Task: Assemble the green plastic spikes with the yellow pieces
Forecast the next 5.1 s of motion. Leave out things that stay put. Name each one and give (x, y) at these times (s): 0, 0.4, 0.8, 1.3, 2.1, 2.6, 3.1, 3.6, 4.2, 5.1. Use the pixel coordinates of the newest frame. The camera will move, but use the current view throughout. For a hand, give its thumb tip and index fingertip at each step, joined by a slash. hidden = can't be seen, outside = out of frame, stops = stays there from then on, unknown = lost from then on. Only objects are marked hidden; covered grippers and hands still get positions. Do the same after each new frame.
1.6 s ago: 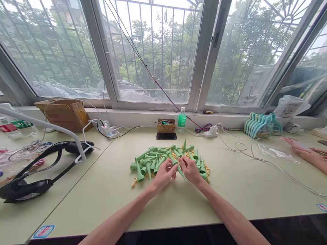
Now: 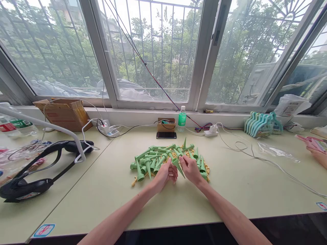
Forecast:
left hand: (172, 158)/(176, 171) (172, 159)/(179, 176) (173, 159)/(180, 175) (176, 161)/(178, 171) (178, 165)/(176, 171) (179, 166)/(174, 171) stops

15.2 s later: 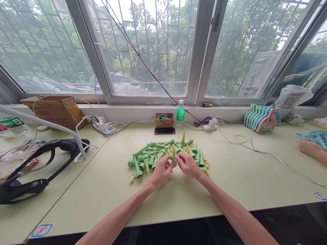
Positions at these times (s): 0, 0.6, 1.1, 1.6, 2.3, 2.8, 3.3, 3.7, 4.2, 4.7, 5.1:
green plastic spike: (174, 159) (173, 158) (175, 161) (175, 161) (176, 158) (175, 162) (174, 162) (176, 166) stops
left hand: (176, 162)/(175, 163) (176, 162)/(173, 163) (177, 164)/(180, 163) (177, 162)/(179, 161) (174, 155)/(172, 158) (173, 155)/(170, 159) (173, 155)/(170, 158) (175, 158)/(171, 162) (176, 162)/(173, 166) (176, 164)/(173, 168) (176, 166)/(177, 169)

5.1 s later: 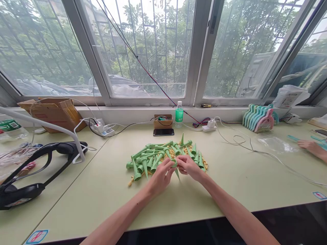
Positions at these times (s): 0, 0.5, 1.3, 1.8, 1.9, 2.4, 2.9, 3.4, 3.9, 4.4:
green plastic spike: (176, 169) (175, 165) (173, 159) (173, 163) stops
left hand: (175, 168)/(176, 171) (172, 170)/(178, 171) (173, 162)/(170, 156) (171, 158)/(174, 171) (172, 158)/(174, 169) (174, 162)/(173, 166) (174, 162)/(171, 168) (173, 163)/(171, 169) stops

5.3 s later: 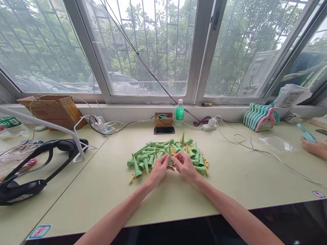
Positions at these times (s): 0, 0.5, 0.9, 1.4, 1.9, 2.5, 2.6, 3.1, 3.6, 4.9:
left hand: (173, 156)/(176, 159) (173, 156)/(176, 161) (172, 155)/(176, 159) (172, 155)/(176, 160) (173, 155)/(175, 163) (174, 156)/(171, 158) (174, 157)/(171, 158) (176, 167)/(174, 170) (175, 165)/(174, 159) (177, 165)/(173, 154)
right hand: (173, 157)/(177, 161) (173, 160)/(177, 163) (174, 157)/(176, 161) (172, 161)/(173, 162) (169, 165)/(174, 166) (179, 152)/(179, 158) (181, 151)/(181, 157) (183, 150)/(183, 156) (182, 150)/(182, 155) (180, 162)/(171, 157)

